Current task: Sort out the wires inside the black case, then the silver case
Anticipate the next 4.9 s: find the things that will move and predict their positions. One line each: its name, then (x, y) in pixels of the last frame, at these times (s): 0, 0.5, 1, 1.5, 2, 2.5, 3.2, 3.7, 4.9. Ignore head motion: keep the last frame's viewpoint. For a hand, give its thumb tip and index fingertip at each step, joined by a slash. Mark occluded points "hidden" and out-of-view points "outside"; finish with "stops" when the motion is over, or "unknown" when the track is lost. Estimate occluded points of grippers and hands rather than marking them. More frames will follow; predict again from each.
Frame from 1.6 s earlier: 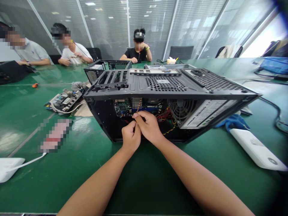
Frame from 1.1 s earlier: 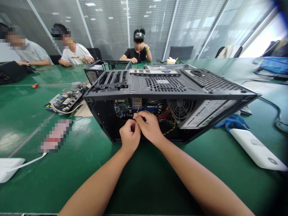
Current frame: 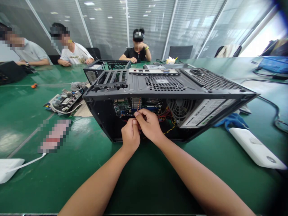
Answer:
left hand: (135, 121)/(139, 126) (136, 121)/(140, 126) (139, 121)/(139, 126) stops

